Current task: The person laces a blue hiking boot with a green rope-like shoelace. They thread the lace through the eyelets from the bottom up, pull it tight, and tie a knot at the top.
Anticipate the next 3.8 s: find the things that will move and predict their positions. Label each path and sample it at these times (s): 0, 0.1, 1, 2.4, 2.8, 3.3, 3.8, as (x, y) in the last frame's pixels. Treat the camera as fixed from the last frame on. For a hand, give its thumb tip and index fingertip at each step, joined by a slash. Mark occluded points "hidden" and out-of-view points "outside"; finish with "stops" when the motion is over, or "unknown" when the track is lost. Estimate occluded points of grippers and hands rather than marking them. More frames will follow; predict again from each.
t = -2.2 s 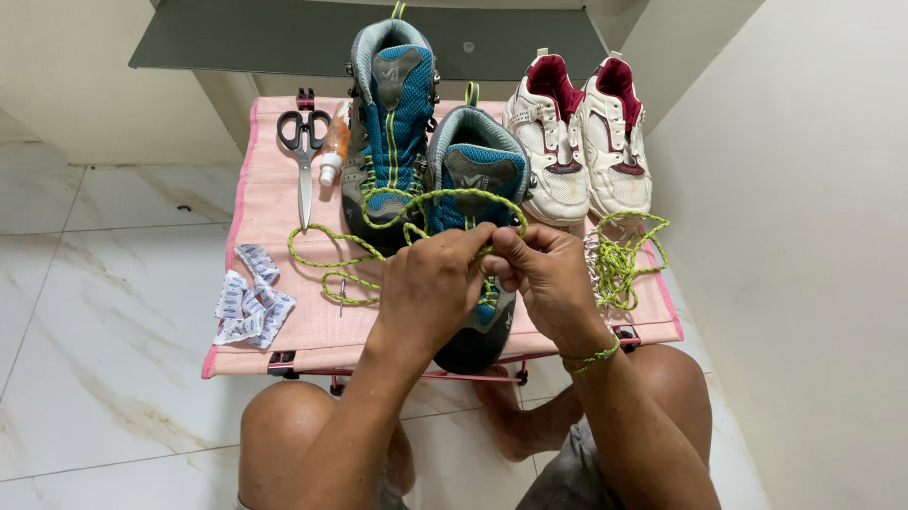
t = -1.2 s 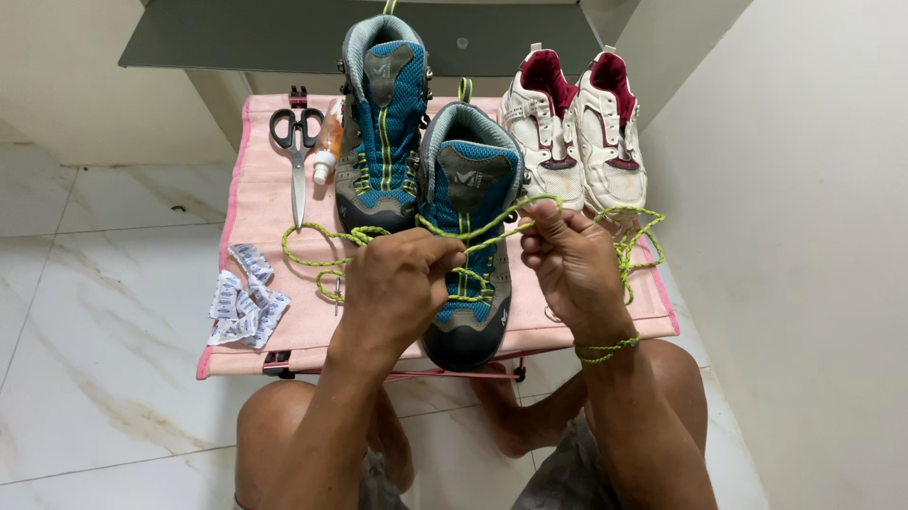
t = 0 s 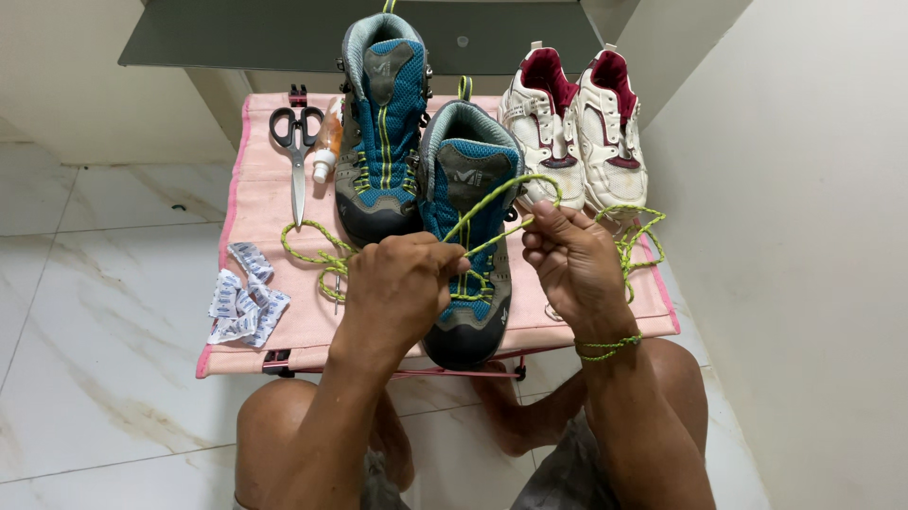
green rope-like shoelace: (443, 238) (436, 235) (353, 271) stops
left hand: (461, 259)/(467, 251) (461, 259)/(459, 245) (474, 251)/(472, 263) (480, 281)/(479, 274) (474, 275)/(470, 279) (468, 274)/(477, 267) (461, 268)/(472, 262)
right hand: (540, 202)/(539, 212) (534, 203)/(532, 213) (525, 208)/(521, 221) (494, 298)/(495, 299) (492, 292)/(490, 297) (489, 294)/(487, 299) (489, 289)/(486, 291)

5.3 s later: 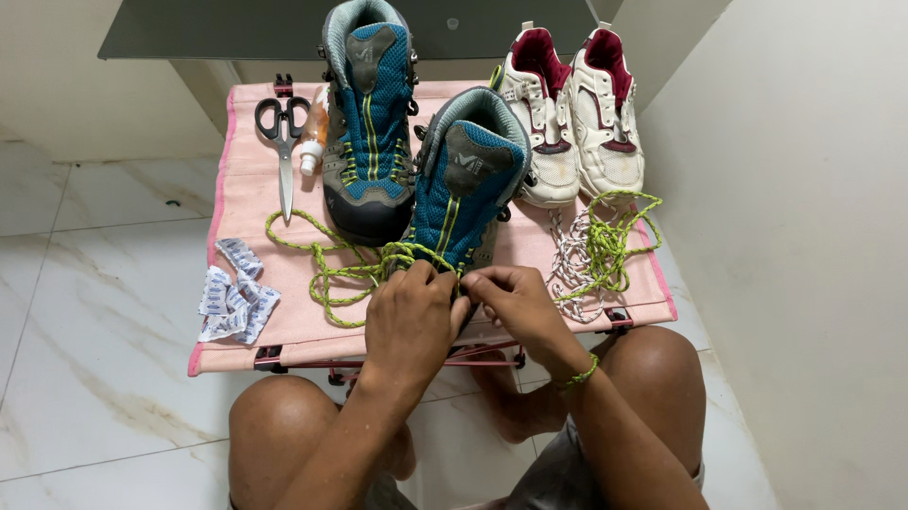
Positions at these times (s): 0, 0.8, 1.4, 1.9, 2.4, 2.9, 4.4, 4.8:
left hand: (464, 300)/(449, 287) (452, 285)/(450, 281) (456, 282)/(450, 281) (452, 286)/(448, 282) (452, 286)/(452, 281) (450, 281)/(456, 259) (452, 288)/(439, 293) (455, 285)/(445, 288)
right hand: (465, 276)/(461, 282) (483, 237)/(494, 189) (472, 268)/(475, 255) (475, 254)/(468, 256) (475, 260)/(459, 257) (474, 256)/(457, 254) (463, 271)/(463, 260) (461, 271)/(463, 265)

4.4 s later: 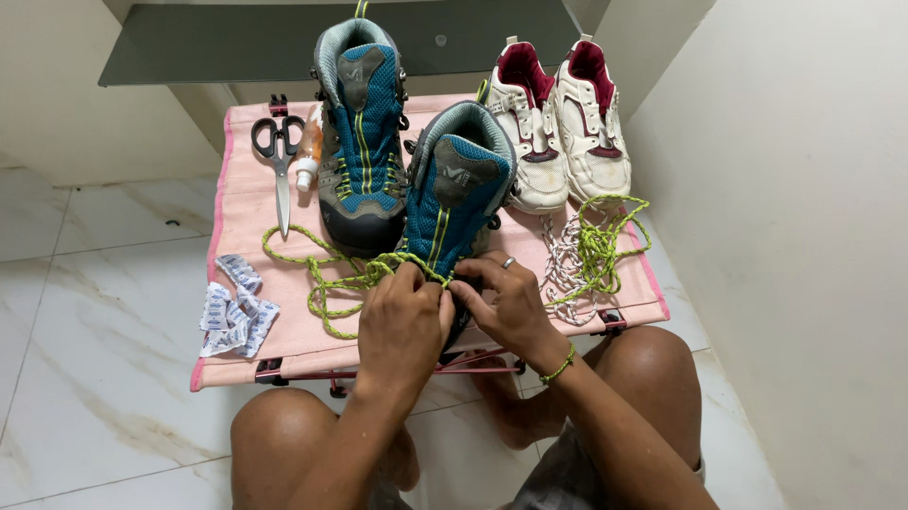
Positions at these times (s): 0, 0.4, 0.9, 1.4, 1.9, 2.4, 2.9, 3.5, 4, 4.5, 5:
green rope-like shoelace: (359, 276) (359, 277) (356, 278) (355, 278) (357, 278) (355, 280) (358, 277) (337, 281) (345, 280) (356, 283) (368, 278)
left hand: (446, 297)/(434, 302) (450, 294)/(439, 297) (445, 290)/(439, 294) (448, 283)/(443, 285) (446, 285)/(445, 280) (454, 290)/(445, 280) (456, 305)/(442, 289) (438, 269)/(444, 259) (462, 336)/(417, 246) (491, 321)/(431, 241) (452, 334)/(430, 317)
right hand: (456, 279)/(456, 268) (454, 280)/(457, 273) (460, 274)/(456, 268) (463, 261)/(449, 262) (464, 254)/(466, 254) (467, 268)/(446, 268) (485, 251)/(478, 257) (456, 262)/(465, 259) (472, 246)/(473, 240) (478, 229)/(479, 208) (482, 260)/(491, 270)

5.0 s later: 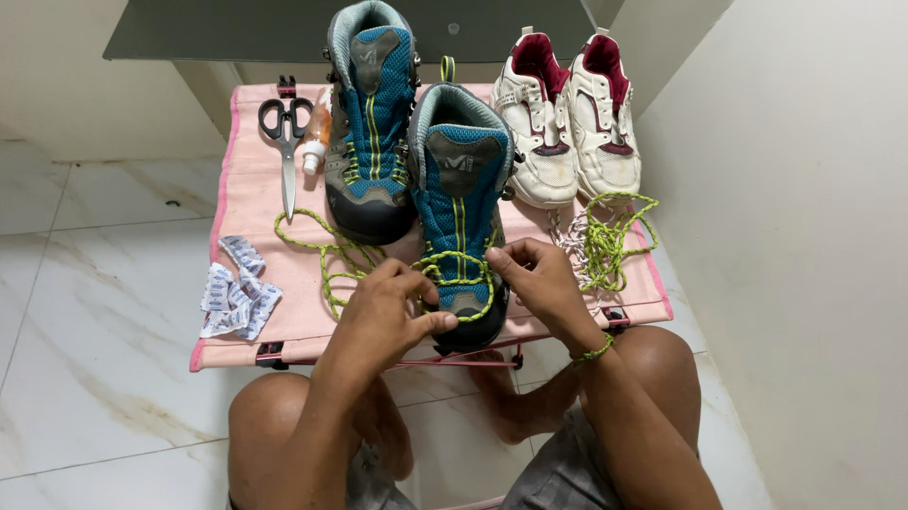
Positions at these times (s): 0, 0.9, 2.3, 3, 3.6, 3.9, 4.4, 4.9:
green rope-like shoelace: (375, 264) (367, 269) (403, 262) (384, 275) (370, 262) (358, 275) stops
left hand: (456, 323)/(435, 305) (487, 242)/(479, 235) (387, 225)/(383, 256) (483, 293)/(467, 295) (458, 269)/(457, 280) (459, 276)/(460, 284) stops
right hand: (488, 250)/(496, 262) (496, 223)/(493, 234) (501, 227)/(500, 243) (495, 238)/(499, 252) (500, 234)/(501, 239) (482, 242)/(493, 247) (497, 237)/(497, 248) (489, 242)/(491, 252)

